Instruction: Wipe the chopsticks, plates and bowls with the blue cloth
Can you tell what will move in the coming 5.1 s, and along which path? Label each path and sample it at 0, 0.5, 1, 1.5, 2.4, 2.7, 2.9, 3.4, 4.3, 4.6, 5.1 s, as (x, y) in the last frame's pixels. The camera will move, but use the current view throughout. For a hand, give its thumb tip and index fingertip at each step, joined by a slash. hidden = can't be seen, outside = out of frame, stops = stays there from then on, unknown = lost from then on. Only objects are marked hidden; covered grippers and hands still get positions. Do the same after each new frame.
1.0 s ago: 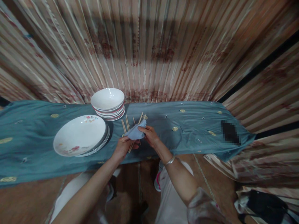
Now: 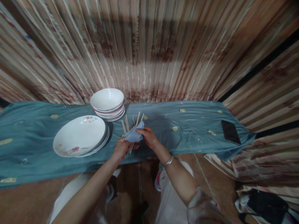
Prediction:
light blue cloth: (135, 134) (141, 127) (143, 125) (139, 129) (141, 128) (145, 124) (148, 123) (160, 121) (151, 146) (153, 149) (152, 149)
pair of wooden chopsticks: (138, 123) (138, 137) (139, 137) (136, 138) (138, 138) (141, 137) (142, 137) (138, 135) (142, 136) (143, 138) (139, 130)
left hand: (137, 140)/(137, 140) (140, 141)/(139, 141) (141, 142)/(139, 142) (140, 140)/(137, 140) (141, 142)/(139, 142) (143, 143)/(141, 144) (143, 145)/(141, 145) (138, 142)/(137, 143) (135, 141)/(138, 142) (136, 141)/(138, 140) (136, 133)/(132, 126)
right hand: (136, 130)/(136, 131) (142, 124)/(142, 124) (145, 121)/(146, 122) (140, 125)/(140, 126) (142, 124)/(143, 124) (147, 121)/(148, 121) (151, 119)/(152, 120) (163, 118)/(163, 114) (149, 138)/(144, 133) (150, 139)/(147, 140) (146, 139)/(145, 141)

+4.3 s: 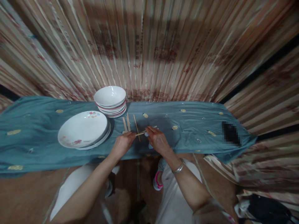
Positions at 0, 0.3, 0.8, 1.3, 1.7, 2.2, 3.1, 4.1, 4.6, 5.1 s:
light blue cloth: (150, 143) (152, 146) (151, 146) (154, 149) (157, 131) (169, 132) (180, 129) (160, 134) (144, 139) (143, 140)
pair of wooden chopsticks: (142, 133) (142, 135) (139, 126) (146, 126) (150, 119) (166, 114) (178, 120) (178, 123) stops
left hand: (135, 137)/(137, 139) (135, 137)/(138, 137) (136, 128)/(133, 123) (150, 127)/(148, 125) (155, 121)/(153, 121) (167, 119)/(167, 118) (179, 135)/(182, 124) (146, 135)/(150, 128) (130, 136)/(133, 131) (131, 135)/(134, 130)
right hand: (149, 135)/(144, 130) (150, 136)/(147, 137) (146, 136)/(144, 137) (146, 138)/(144, 138) (156, 132)/(155, 129) (170, 124)/(170, 125) (180, 125)/(182, 126) (162, 123)/(160, 127) (140, 127)/(141, 132) (137, 129)/(138, 132)

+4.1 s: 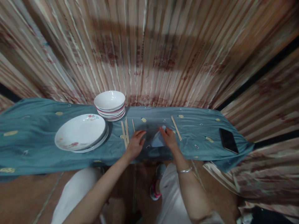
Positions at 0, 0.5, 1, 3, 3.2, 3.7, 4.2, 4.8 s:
light blue cloth: (158, 139) (141, 144) (140, 144) hidden (141, 138) (142, 135) (142, 136) (142, 133)
pair of wooden chopsticks: (134, 126) (134, 126) (134, 126) (134, 129) (135, 127) (137, 123) (137, 121) (129, 120)
left hand: (143, 139)/(148, 133) (127, 140)/(131, 135) (129, 139)/(132, 134) (134, 138)/(138, 132) (135, 138)/(140, 132) (136, 135)/(137, 130) (138, 136)/(138, 136) (133, 131)/(133, 131)
right hand: (159, 128)/(158, 132) (138, 132)/(138, 136) (135, 133)/(136, 136) unknown

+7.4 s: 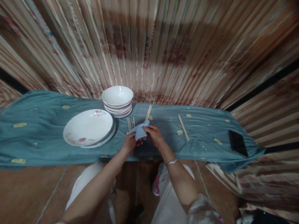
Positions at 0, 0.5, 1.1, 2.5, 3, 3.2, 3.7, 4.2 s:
light blue cloth: (140, 131) (147, 122) (148, 121) (154, 118) (153, 119) (150, 120) stops
pair of wooden chopsticks: (147, 118) (148, 131) (147, 131) (150, 130) (149, 130) (147, 130) stops
right hand: (143, 127)/(143, 129) (151, 120)/(151, 121) (152, 118)/(153, 119) (158, 117)/(159, 118) (158, 117)/(158, 118) (154, 119)/(154, 120) stops

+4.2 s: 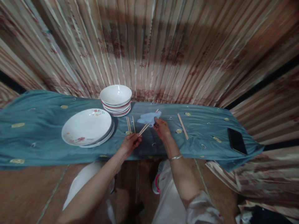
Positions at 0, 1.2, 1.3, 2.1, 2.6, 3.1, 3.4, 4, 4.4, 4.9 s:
light blue cloth: (149, 118) (149, 119) (149, 119) (146, 121) (138, 130) (139, 129) (145, 124) (150, 119) (144, 124) (140, 128)
pair of wooden chopsticks: (145, 128) (146, 127) (146, 127) (145, 129) (148, 117) (149, 117) (143, 130) (147, 128) (143, 129) (151, 116)
right hand: (153, 117)/(154, 119) (155, 116)/(155, 118) (155, 116)/(155, 118) (153, 118)/(152, 119) (142, 127)/(141, 127) (143, 127)/(143, 126) (149, 121)/(149, 121) (154, 117)/(155, 119) (148, 121)/(148, 121) (143, 125)/(143, 124)

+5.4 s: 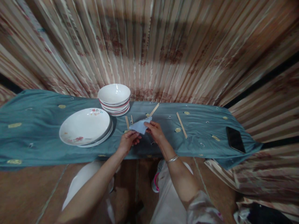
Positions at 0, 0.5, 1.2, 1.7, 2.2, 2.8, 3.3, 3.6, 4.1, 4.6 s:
light blue cloth: (140, 126) (139, 127) (151, 118) (151, 118) (141, 125) (137, 128) (146, 121) (151, 118) (154, 117) (142, 123)
pair of wooden chopsticks: (151, 114) (149, 115) (146, 126) (146, 126) (151, 115) (148, 115) (142, 128) (144, 126) (146, 126) (140, 128)
right hand: (144, 123)/(144, 123) (142, 125)/(142, 124) (155, 116)/(156, 117) (156, 115)/(157, 117) (144, 122)/(144, 122) (140, 125)/(141, 125) (150, 118)/(151, 119) (155, 116)/(156, 117) (158, 115)/(159, 116) (147, 120)/(146, 121)

